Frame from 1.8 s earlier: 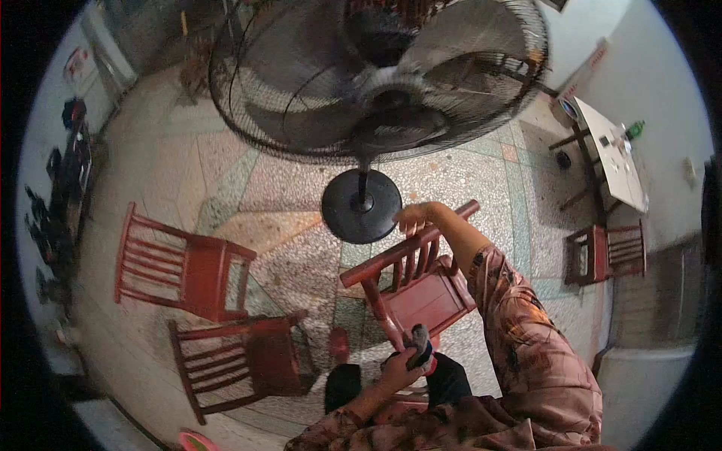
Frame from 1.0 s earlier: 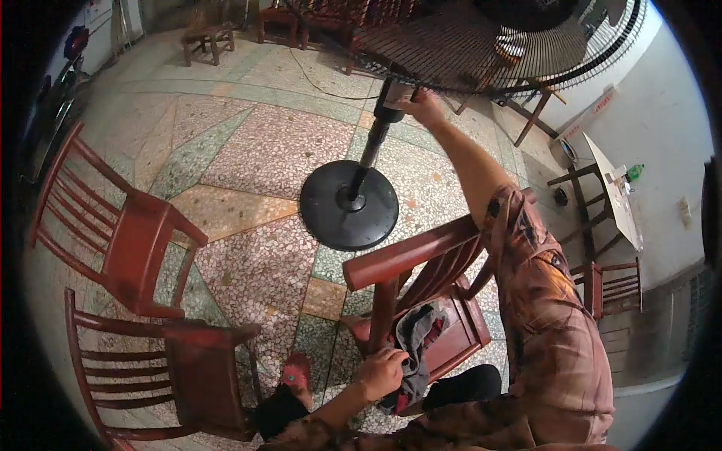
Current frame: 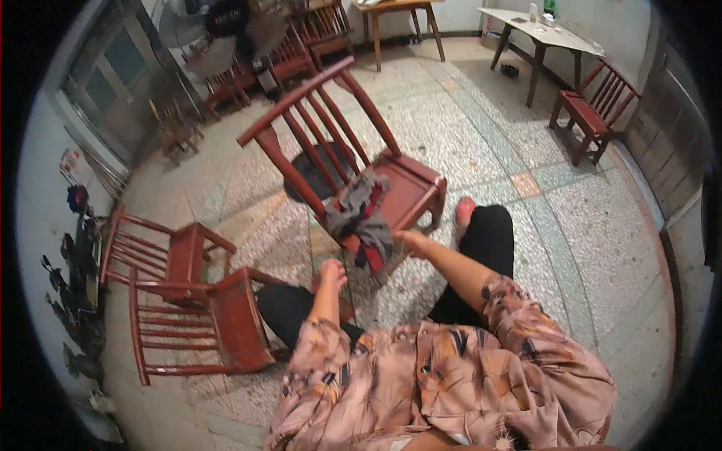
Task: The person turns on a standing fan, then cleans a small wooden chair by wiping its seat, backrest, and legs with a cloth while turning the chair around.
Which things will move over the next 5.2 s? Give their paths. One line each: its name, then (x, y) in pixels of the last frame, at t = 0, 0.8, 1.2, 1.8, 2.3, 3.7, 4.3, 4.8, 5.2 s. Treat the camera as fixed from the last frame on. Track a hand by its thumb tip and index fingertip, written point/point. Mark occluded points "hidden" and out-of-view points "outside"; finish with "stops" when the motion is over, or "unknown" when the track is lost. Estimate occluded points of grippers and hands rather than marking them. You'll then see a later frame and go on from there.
small red wooden chair: (359, 175) (364, 193) (371, 201) (368, 207) (370, 204) (362, 211) (364, 209) (361, 214) (362, 216)
gray and red cloth: (362, 220) (362, 220) (370, 234) (384, 225) (392, 224) (389, 212) (374, 224) (400, 203) (377, 227)
left hand: (335, 261)/(336, 260) (294, 187)/(291, 183) (291, 188)/(291, 185) stops
right hand: (393, 235)/(393, 239) (411, 241)/(411, 243) (405, 275)/(406, 255) (389, 228)/(390, 222) (376, 236)/(388, 207) (388, 222)/(386, 201) (373, 240)/(363, 233) (402, 202)/(397, 191) (376, 244)/(366, 230)

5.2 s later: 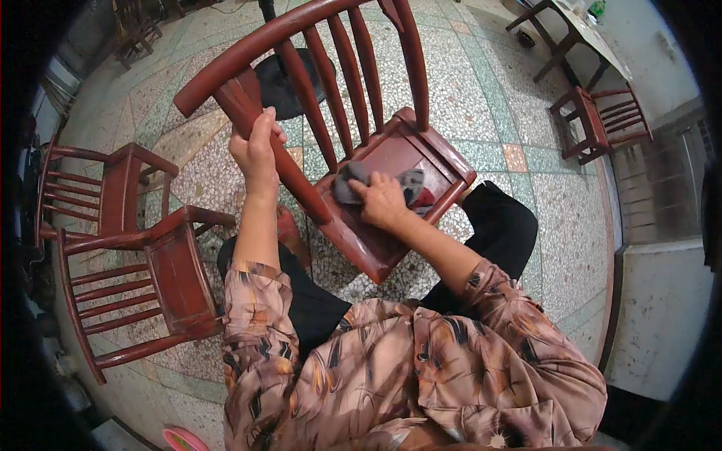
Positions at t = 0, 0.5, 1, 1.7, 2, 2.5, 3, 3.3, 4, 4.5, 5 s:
small red wooden chair: (350, 160) (348, 163) (361, 155) (383, 150) (384, 153) (381, 146) (379, 145) (371, 145) (378, 139) (350, 162) (359, 150)
gray and red cloth: (381, 192) (392, 226) (445, 204) (413, 208) (384, 239) (432, 148) (427, 164) (447, 183) (203, 33) (289, 52) (378, 17)
left hand: (269, 111)/(268, 111) (270, 111)/(268, 111) (269, 111)/(268, 113) (267, 110)/(269, 119) (267, 111)/(268, 119) (265, 114)/(264, 113) (266, 115)/(265, 113) (269, 114)/(266, 115) (254, 112)/(256, 110) (270, 122)/(267, 114) (269, 123)/(267, 123)
right hand: (365, 204)/(354, 182) (378, 241)/(361, 227) (462, 191)/(448, 160) (408, 225)/(420, 194) (393, 261)/(396, 230) (445, 121)/(451, 103) (442, 156)/(454, 135) (463, 184)/(472, 163) (191, 83)/(189, 47) (267, 14)/(281, 8) outside

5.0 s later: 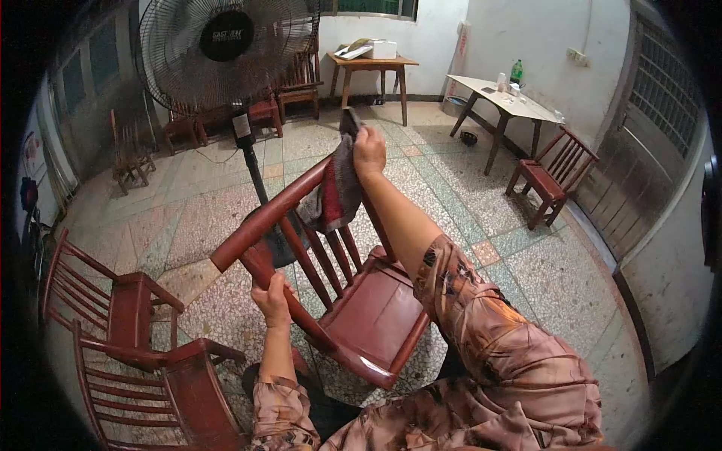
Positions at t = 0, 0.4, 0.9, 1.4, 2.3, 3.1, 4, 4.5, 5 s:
gray and red cloth: (338, 180) (345, 195) (384, 278) (362, 230) (361, 294) (344, 232) (378, 275) (325, 252) (364, 298)
right hand: (354, 129)/(357, 129) (359, 162)/(378, 154) (403, 266)/(412, 258) (372, 210)/(371, 187) (371, 285)/(366, 269) (334, 200)/(335, 194) (379, 262)/(374, 241) (325, 233)/(328, 206) (363, 307)/(360, 286)

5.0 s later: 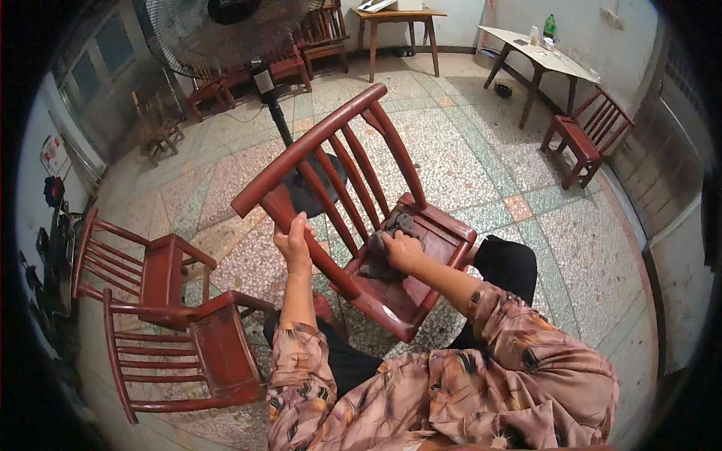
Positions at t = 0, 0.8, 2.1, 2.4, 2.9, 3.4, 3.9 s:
small red wooden chair: (363, 237) (359, 240) (358, 244) (362, 245) (368, 245) (378, 239) (374, 237)
gray and red cloth: (389, 246) (351, 224) (270, 195) (296, 228) (350, 273) (381, 282) (404, 293)
left hand: (300, 214)/(298, 216) (300, 214)/(300, 217) (269, 225)/(279, 208) (273, 228)/(284, 209) (262, 223)/(289, 205) (327, 248)/(309, 243) (326, 244)/(319, 246)
right hand: (388, 255)/(386, 233) (354, 221)/(351, 194) (273, 226)/(248, 206) (300, 258)/(281, 246) (352, 303)/(338, 293) (387, 335)/(375, 325) (416, 344)/(402, 336)

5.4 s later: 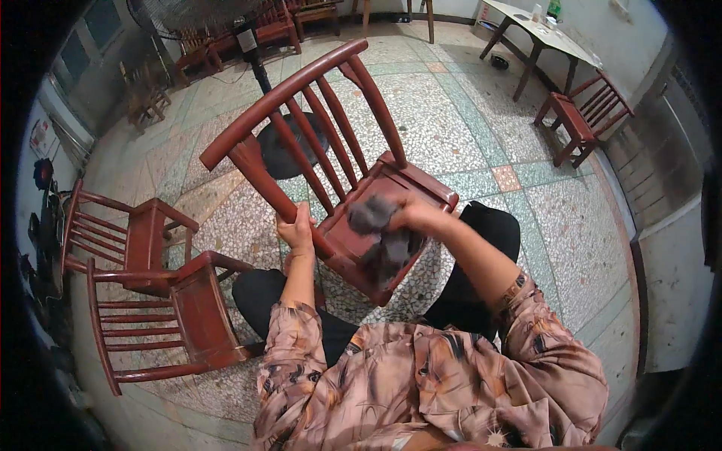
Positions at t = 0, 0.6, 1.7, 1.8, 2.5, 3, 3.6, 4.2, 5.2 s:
gray and red cloth: (381, 231) (388, 220) (404, 200) (405, 201) (387, 237) (384, 249) (378, 230) (371, 246) (322, 252)
left hand: (302, 203)/(295, 206) (303, 204)/(298, 205) (301, 203)/(295, 206) (301, 203)/(295, 206) (301, 203)/(298, 207) (312, 236)/(281, 233) (351, 211)/(354, 198) (346, 222)/(342, 220) (359, 247)/(342, 230)
right hand: (389, 227)/(373, 213) (370, 220)/(374, 192) (401, 203)/(387, 187) (401, 204)/(389, 187) (385, 251)/(376, 227) (381, 231)/(376, 226) (402, 203)/(387, 196) (404, 209)/(395, 212) (425, 190)/(417, 183)

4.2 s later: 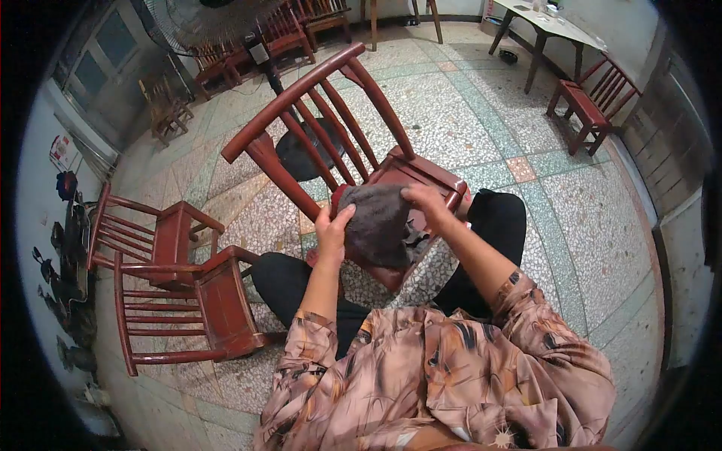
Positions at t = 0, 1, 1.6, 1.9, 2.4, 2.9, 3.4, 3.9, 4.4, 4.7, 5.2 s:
gray and red cloth: (375, 225) (332, 236) (393, 231) (406, 203) (407, 221) (410, 223) (424, 160) (429, 178) (403, 206) (392, 211) (420, 218)
left hand: (349, 203)/(347, 202) (367, 230)/(352, 216) (406, 240)/(391, 227) (427, 197)/(410, 194) (419, 238)/(409, 228) (422, 231)/(412, 227) (457, 174)/(444, 163) (451, 197)/(442, 183) (416, 235)/(406, 225) (393, 224)/(388, 221) (384, 175)/(385, 159)
right hand: (403, 190)/(397, 195) (421, 171)/(414, 165) (470, 135)/(466, 129) (479, 134)/(476, 129) (468, 139)/(464, 135) (478, 139)/(474, 134) (482, 140)/(478, 135) (472, 142)/(467, 137) (484, 147)/(481, 142) (435, 192)/(430, 192) (439, 198)/(419, 192)

